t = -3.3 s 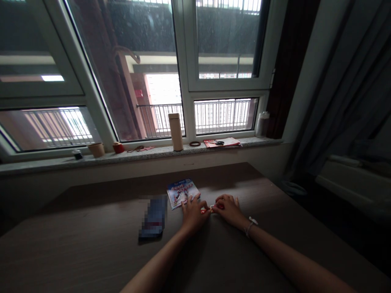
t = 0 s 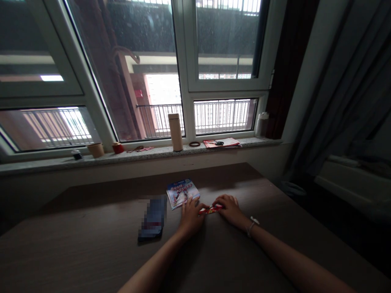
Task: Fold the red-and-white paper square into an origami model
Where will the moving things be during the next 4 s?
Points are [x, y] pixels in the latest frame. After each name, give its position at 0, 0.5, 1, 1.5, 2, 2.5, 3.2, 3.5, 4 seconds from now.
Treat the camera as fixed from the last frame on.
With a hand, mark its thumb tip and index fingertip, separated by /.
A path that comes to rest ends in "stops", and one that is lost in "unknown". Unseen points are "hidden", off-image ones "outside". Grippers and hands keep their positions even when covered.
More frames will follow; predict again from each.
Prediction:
red-and-white folded paper: [211, 210] [210, 210] [212, 207] [211, 209] [213, 202] stops
left hand: [204, 213]/[208, 209] [204, 212]/[206, 207] [206, 210]/[206, 210] [207, 211]/[207, 210] [208, 206]/[207, 206] stops
right hand: [220, 209]/[213, 207] [214, 208]/[213, 206] [215, 207]/[216, 198] [215, 206]/[213, 198] [213, 202]/[212, 190] [213, 202]/[215, 201] [213, 202]/[213, 202] stops

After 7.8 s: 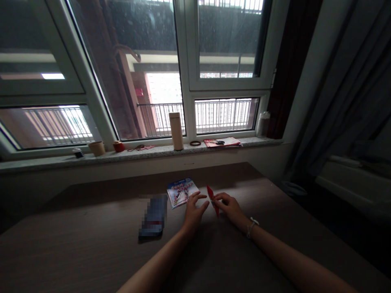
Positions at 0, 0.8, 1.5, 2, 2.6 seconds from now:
left hand: [207, 202]/[206, 199] [212, 204]/[214, 203] stops

